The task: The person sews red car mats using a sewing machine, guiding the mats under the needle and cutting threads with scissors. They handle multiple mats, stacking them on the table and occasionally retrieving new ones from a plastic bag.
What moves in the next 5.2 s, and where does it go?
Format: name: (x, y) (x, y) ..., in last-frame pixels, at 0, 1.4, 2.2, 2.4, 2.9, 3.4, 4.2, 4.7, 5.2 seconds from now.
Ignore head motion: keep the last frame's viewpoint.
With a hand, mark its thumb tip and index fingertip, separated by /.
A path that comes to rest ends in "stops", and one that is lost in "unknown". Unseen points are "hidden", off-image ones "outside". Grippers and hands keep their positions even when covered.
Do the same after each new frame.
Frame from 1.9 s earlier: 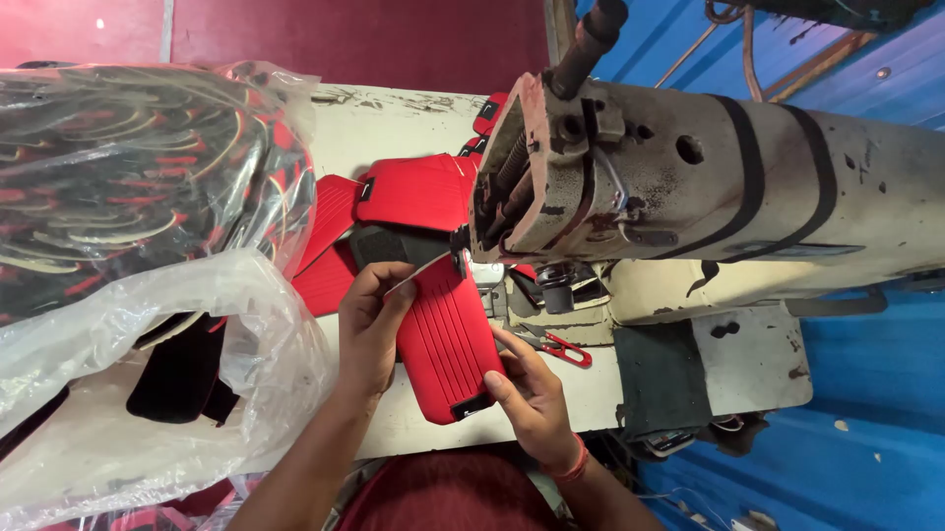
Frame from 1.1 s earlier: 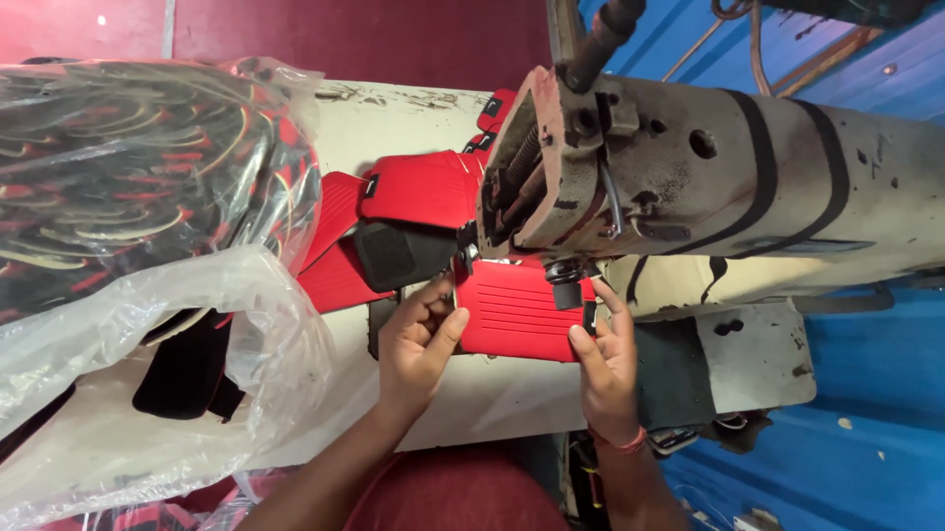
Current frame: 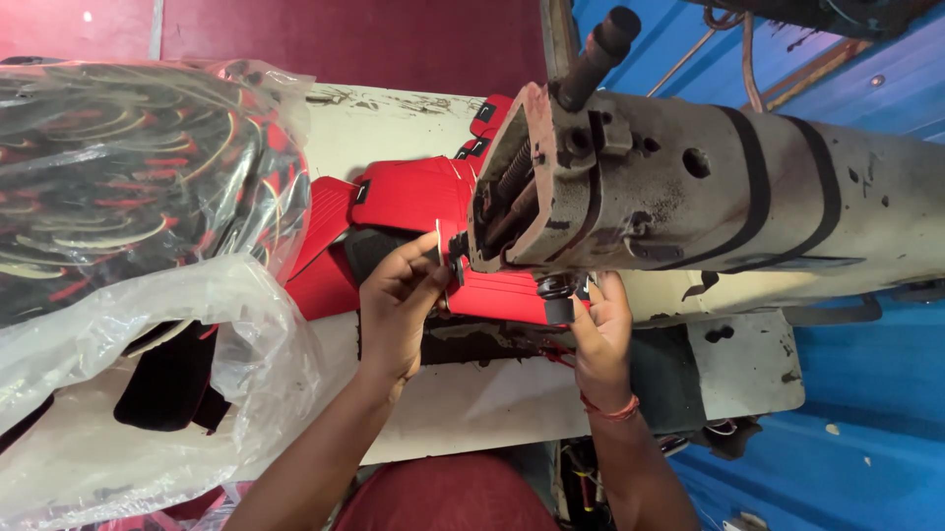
red ribbed mat with black label: (506, 292) (457, 222) (420, 235) (418, 238) (413, 240) (384, 284) (385, 301) (385, 289) (381, 262)
left hand: (442, 273)/(435, 238) (446, 230)/(455, 221) (416, 284)/(415, 265) (418, 286)/(413, 270) (421, 285)/(412, 269) (396, 304)/(394, 268) (412, 327)/(397, 292) (416, 312)/(399, 276) (409, 280)/(393, 254)
right hand: (569, 297)/(576, 256) (550, 261)/(547, 245) (462, 390)/(460, 371) stops

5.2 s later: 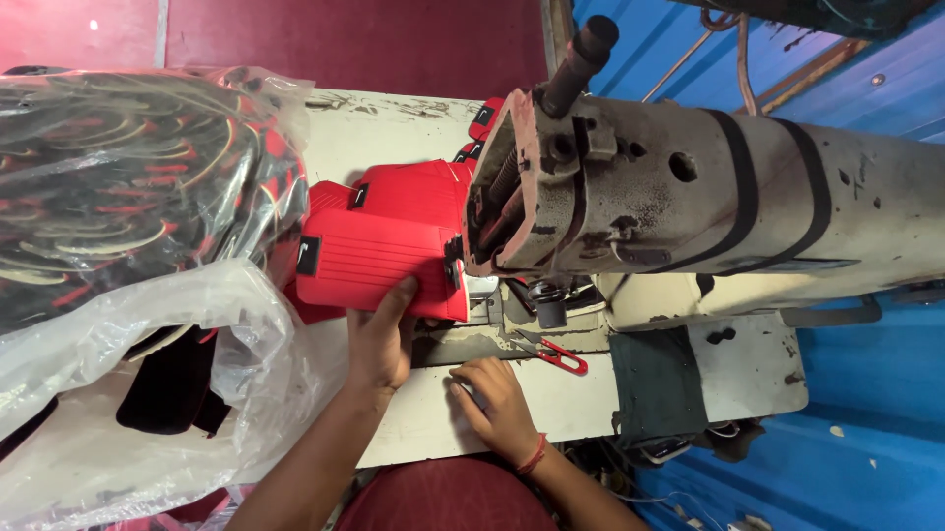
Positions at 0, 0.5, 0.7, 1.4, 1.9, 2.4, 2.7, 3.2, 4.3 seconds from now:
red ribbed mat with black label: (380, 265) (376, 248) (372, 250) (373, 247) (370, 253) (393, 342) (515, 336) (511, 344) (507, 287)
left hand: (407, 284)/(391, 258) (404, 261)/(394, 237) (404, 264)/(391, 239) (365, 270)/(348, 232) (309, 278)/(291, 218) (318, 388)/(316, 362) (414, 353)/(400, 340) (445, 328)/(445, 306) (441, 269)/(426, 253)
right hand: (457, 390)/(456, 375) (455, 387)/(456, 374) (456, 389)/(456, 376) (457, 390)/(456, 376) (457, 393)/(456, 376) (468, 407)/(462, 371) (563, 357)/(567, 316) (556, 378)/(585, 325) (570, 288)/(572, 261)

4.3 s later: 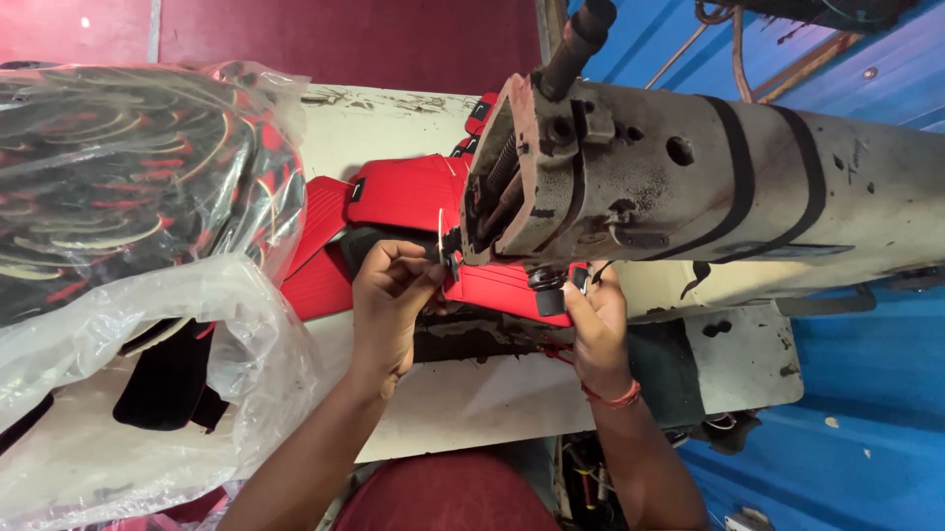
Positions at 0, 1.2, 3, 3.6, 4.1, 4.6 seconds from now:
red ribbed mat with black label: (505, 288) (457, 224) (412, 223) (417, 238) (385, 297) (392, 290)
left hand: (438, 270)/(423, 254) (440, 234)/(433, 249) (420, 273)/(405, 249) (372, 227)/(403, 229) (406, 330)/(400, 301) (423, 319)/(405, 285)
right hand: (569, 288)/(571, 261) (565, 265)/(550, 262) (887, 306)/(882, 310) (720, 354)/(734, 339) (463, 394)/(464, 380) (469, 386)/(470, 371)

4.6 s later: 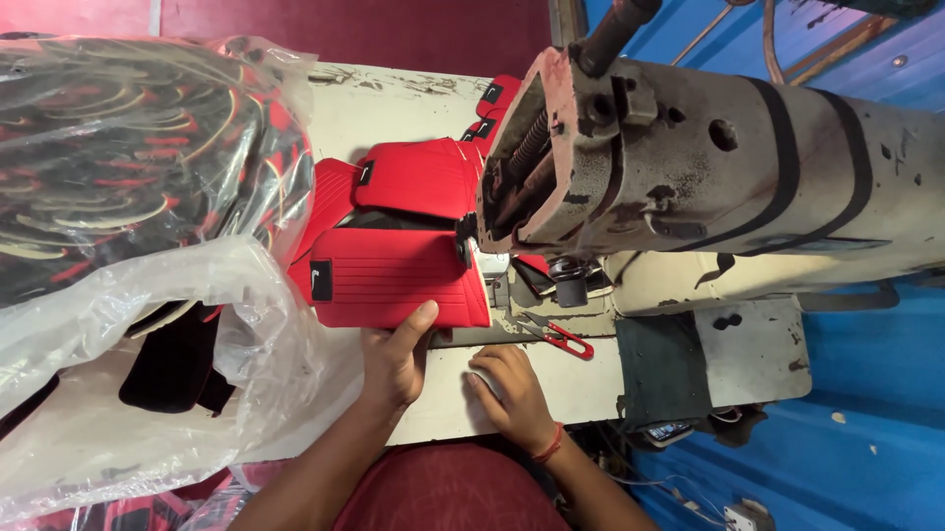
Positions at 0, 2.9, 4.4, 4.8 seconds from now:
red ribbed mat with black label: (399, 279) (361, 218) stops
stack of red mats: hidden hidden (157, 369) (126, 390)
open translucent plastic bag: (165, 367) (165, 367) (173, 336) (165, 329)
left hand: (430, 309)/(411, 274) (379, 351)/(360, 323) (218, 326)/(147, 297) (180, 359)/(128, 350)

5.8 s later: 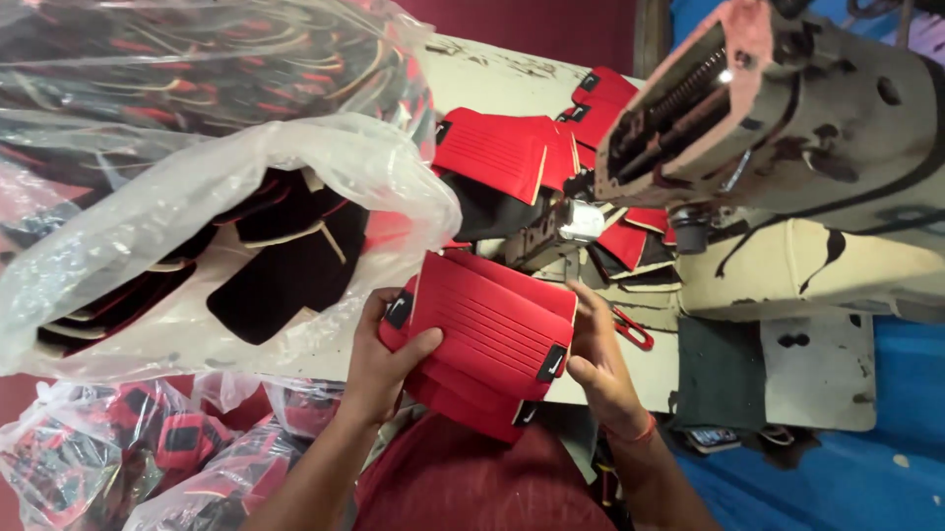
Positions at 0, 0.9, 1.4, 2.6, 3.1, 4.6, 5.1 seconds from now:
stack of red mats: (480, 339) (497, 327) (488, 327) (499, 343) (499, 345) (531, 353) (523, 341)
red ribbed mat with black label: hidden hidden hidden hidden hidden (528, 347) (549, 322)
left hand: (429, 330)/(406, 296) (443, 299)/(448, 279) (429, 338)/(413, 290) (486, 275)/(481, 251) (521, 367)/(512, 327) (487, 363)/(470, 300) (501, 325)/(506, 281)
right hand: (569, 369)/(559, 290) (559, 338)/(559, 324) (647, 349)/(631, 330) (648, 382)/(640, 344) (667, 373)/(653, 332) (532, 375)/(542, 314) (545, 371)/(534, 377)

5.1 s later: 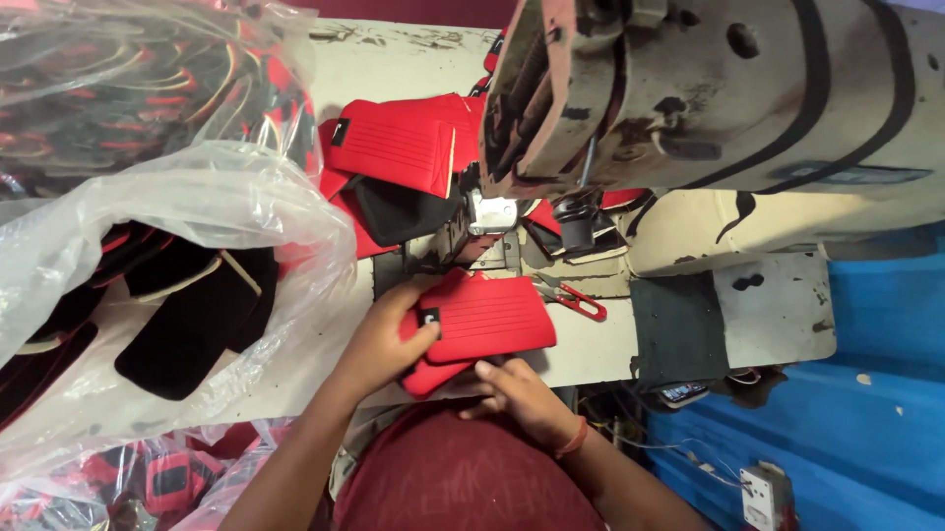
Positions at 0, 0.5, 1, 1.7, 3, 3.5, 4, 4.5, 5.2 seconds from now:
stack of red mats: (465, 339) (460, 336) (458, 327) (467, 317) stops
red ribbed mat with black label: (486, 317) (474, 320) (467, 315) (536, 353) (381, 179) (381, 184) (376, 167) (391, 157) (378, 163)
red thread snips: (574, 301) (574, 301) (574, 301) (574, 301) (574, 301) (574, 301) (563, 291) (583, 234) (609, 204)
left hand: (436, 329)/(435, 281) (412, 328)/(403, 294) (409, 314)/(404, 289) (417, 377)/(416, 328) (427, 213)/(437, 198) (424, 214)/(434, 202) (427, 194)/(432, 184) (438, 208)/(440, 199) (433, 215)/(452, 197)
right hand: (494, 366)/(484, 373) (497, 341)/(518, 296) (484, 335)/(513, 281) (562, 329)/(569, 287) (489, 332)/(487, 316) (530, 305)/(533, 292) (561, 303)/(571, 285) (590, 249)/(592, 231) (547, 229)/(545, 225)

